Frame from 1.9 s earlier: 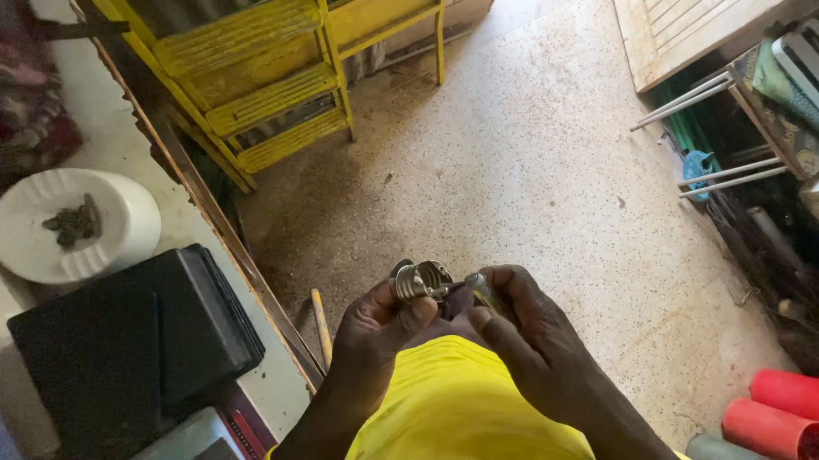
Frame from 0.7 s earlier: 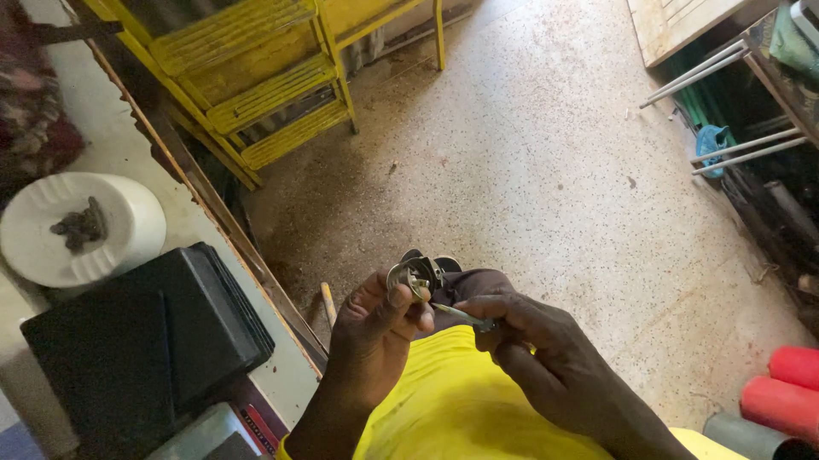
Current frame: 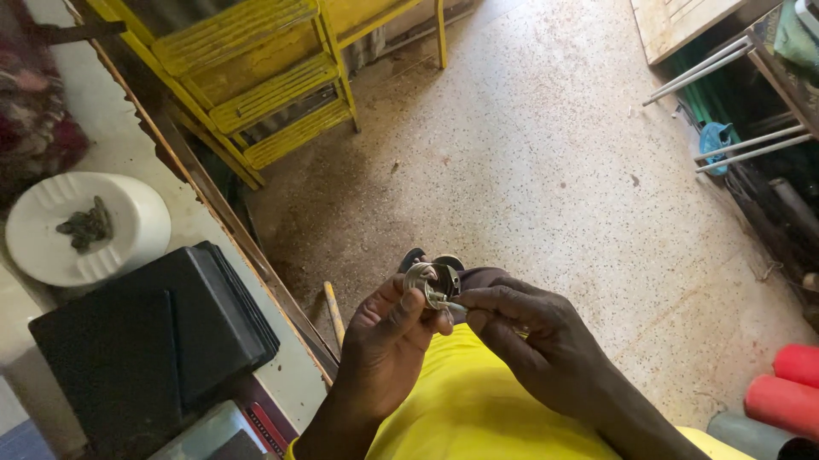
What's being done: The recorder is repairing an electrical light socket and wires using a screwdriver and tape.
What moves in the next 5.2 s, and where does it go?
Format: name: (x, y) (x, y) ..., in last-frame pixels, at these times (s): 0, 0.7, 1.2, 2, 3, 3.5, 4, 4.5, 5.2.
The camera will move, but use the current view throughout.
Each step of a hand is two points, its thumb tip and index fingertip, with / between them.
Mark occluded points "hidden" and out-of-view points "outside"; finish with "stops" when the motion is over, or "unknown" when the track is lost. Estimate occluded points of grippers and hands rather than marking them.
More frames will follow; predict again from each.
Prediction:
threaded metal light socket shell: (431, 282) (424, 290) (433, 288) (436, 292) (436, 292) (424, 286) (428, 287) (425, 289) (450, 281)
clear-handled tester screwdriver: (459, 310) (455, 315) (511, 321) (499, 319) (496, 319) (520, 305) (463, 308) (460, 310) (511, 295)
left hand: (411, 296)/(427, 286) (413, 306)/(427, 303) (415, 303)/(432, 300) (428, 310)/(443, 310) (434, 312)/(451, 306) (413, 308)/(424, 299) (418, 307)/(433, 299) (417, 308)/(433, 304) (405, 287)/(424, 275)
right hand: (477, 321)/(455, 311) (477, 334)/(454, 317) (488, 329)/(482, 300) (466, 318)/(460, 297) (468, 316)/(468, 300) (493, 311)/(491, 285) (477, 308)/(466, 316) (473, 314)/(470, 321) (468, 309)/(466, 265)

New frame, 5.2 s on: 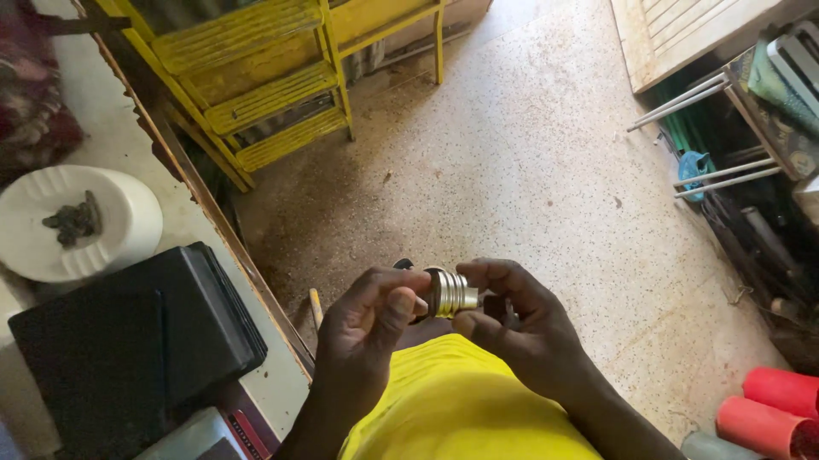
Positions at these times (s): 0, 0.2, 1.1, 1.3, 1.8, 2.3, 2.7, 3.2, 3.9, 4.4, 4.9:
threaded metal light socket shell: (449, 293) (463, 285) (444, 305) (453, 316) (452, 327) (427, 319) (434, 324) (435, 328) (423, 318) (412, 310) (407, 316)
clear-handled tester screwdriver: (508, 309) (529, 292) (509, 293) (512, 303) (500, 303) (496, 334) (481, 333) (477, 332) (520, 328) (566, 315) (532, 323)
left hand: (407, 297)/(425, 286) (470, 347)/(438, 258) (467, 329)/(437, 279) (483, 336)/(446, 288) (410, 292)/(462, 299) (384, 275)/(437, 299) (391, 278)/(444, 310) (395, 284)/(448, 314) (383, 274)/(435, 303) (375, 267)/(422, 293) (370, 262)/(421, 308)
right hand: (466, 321)/(464, 277) (502, 293)/(456, 284) (508, 304)/(481, 284) (486, 324)/(474, 300) (482, 329)/(472, 295) (515, 371)/(500, 332) (503, 374)/(488, 342) (496, 368)/(483, 340) (528, 350)/(509, 315) (565, 325)/(600, 269) (572, 337)/(570, 299)

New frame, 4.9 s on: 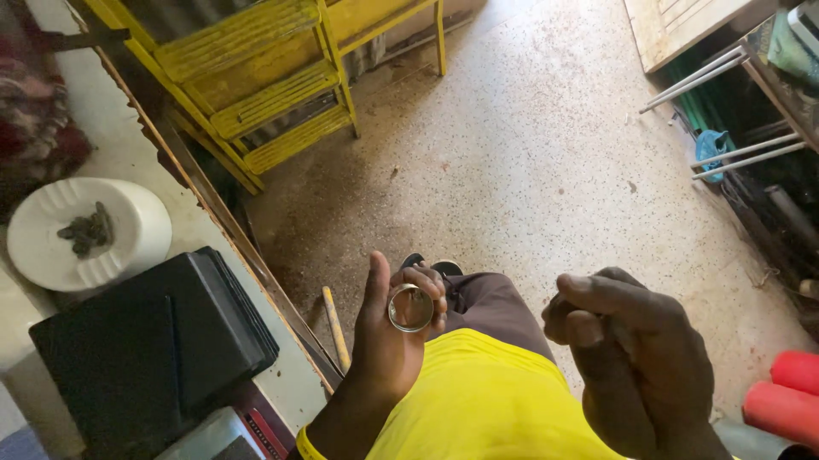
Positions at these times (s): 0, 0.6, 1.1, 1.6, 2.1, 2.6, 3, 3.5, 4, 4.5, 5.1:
threaded metal light socket shell: (411, 308) (452, 304) (483, 298) (465, 289) (470, 297) (471, 302) (470, 301) (469, 298) (461, 292) (466, 300) (468, 303)
clear-handled tester screwdriver: (536, 310) (498, 321) (538, 317) (566, 309) (634, 316) (573, 322) (563, 314) (552, 317) (543, 315) stops
left hand: (372, 255)/(425, 299) (415, 257)/(452, 274) (457, 300)/(472, 283) (451, 291)/(465, 283) (450, 294)/(460, 293) (453, 299)/(468, 295) (448, 297)/(464, 292) (446, 294)/(464, 289) (441, 292)/(460, 283) (442, 294)/(457, 282) (447, 297)/(460, 282)
right hand: (576, 323)/(572, 284) (450, 341)/(459, 282) (479, 336)/(503, 265) (527, 321)/(537, 270) (651, 319)/(659, 266) (621, 347)/(628, 288) (596, 334)/(608, 293) (587, 338)/(596, 296) (585, 336)/(586, 295) (585, 333)/(588, 288) (581, 331)/(587, 288)

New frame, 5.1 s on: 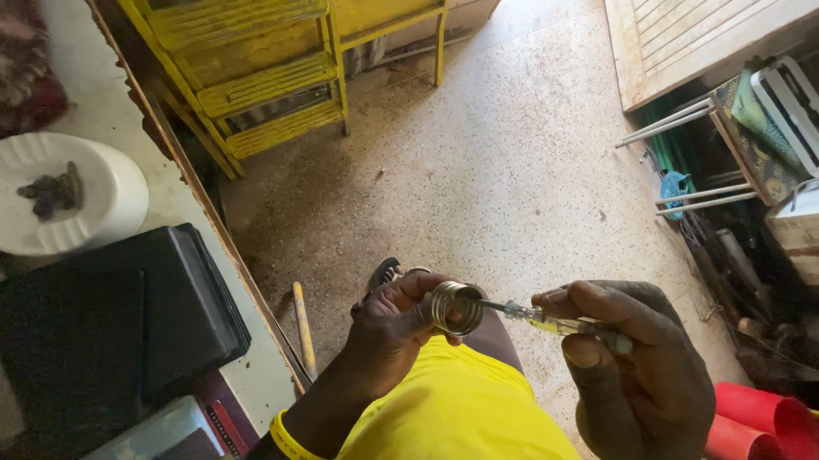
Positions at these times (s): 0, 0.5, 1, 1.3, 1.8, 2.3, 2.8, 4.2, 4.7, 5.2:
threaded metal light socket shell: (456, 308) (453, 307) (453, 310) (453, 310) (453, 302) (427, 290) (475, 319) (465, 235) (411, 227) (347, 217)
clear-handled tester screwdriver: (543, 319) (537, 313) (532, 307) (531, 304) (529, 307) (515, 330) (502, 349) hidden hidden hidden
left hand: (436, 300)/(449, 287) (438, 297)/(453, 288) (439, 301)/(453, 292) (438, 301)/(447, 289) (436, 301)/(448, 290) (431, 292)/(441, 294) (457, 310)/(468, 296) (451, 236)/(445, 215) unknown
right hand: (576, 341)/(584, 300) (570, 333)/(585, 283) (551, 321)/(574, 277) (554, 313)/(577, 281) (534, 314)/(574, 291) (562, 309)/(554, 284) (455, 356)/(468, 285) unknown

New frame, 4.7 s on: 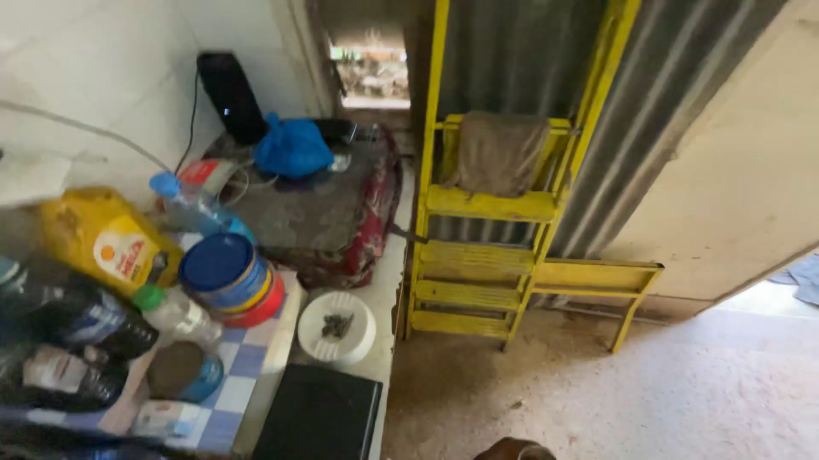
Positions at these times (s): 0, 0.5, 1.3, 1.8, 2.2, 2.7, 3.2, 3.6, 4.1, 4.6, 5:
threaded metal light socket shell: outside (486, 449) outside outside outside outside outside outside outside outside outside
clear-handled tester screwdriver: hidden hidden (457, 450) outside outside outside outside outside outside outside outside

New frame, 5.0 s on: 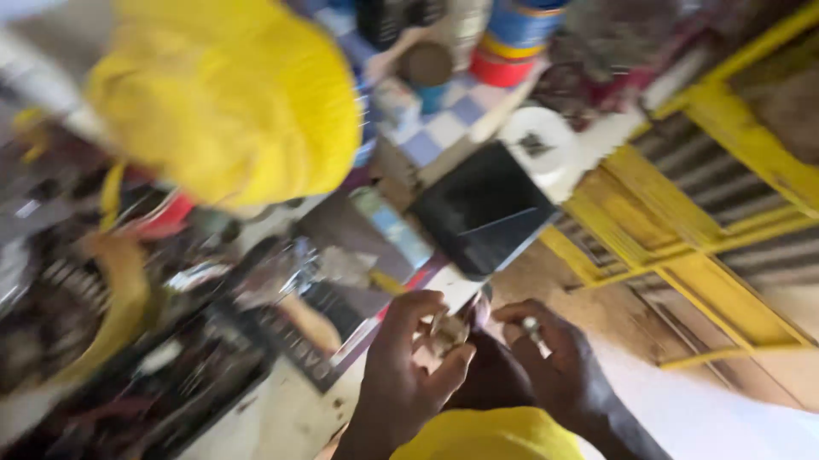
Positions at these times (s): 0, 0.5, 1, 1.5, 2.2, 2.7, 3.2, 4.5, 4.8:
threaded metal light socket shell: (445, 335) (618, 448) outside outside outside outside outside outside outside
clear-handled tester screwdriver: (536, 337) outside outside outside outside outside outside outside outside
left hand: (466, 353)/(441, 306) outside/(633, 433) outside outside outside outside outside outside outside
right hand: (513, 327)/(505, 313) outside outside outside outside outside outside outside outside

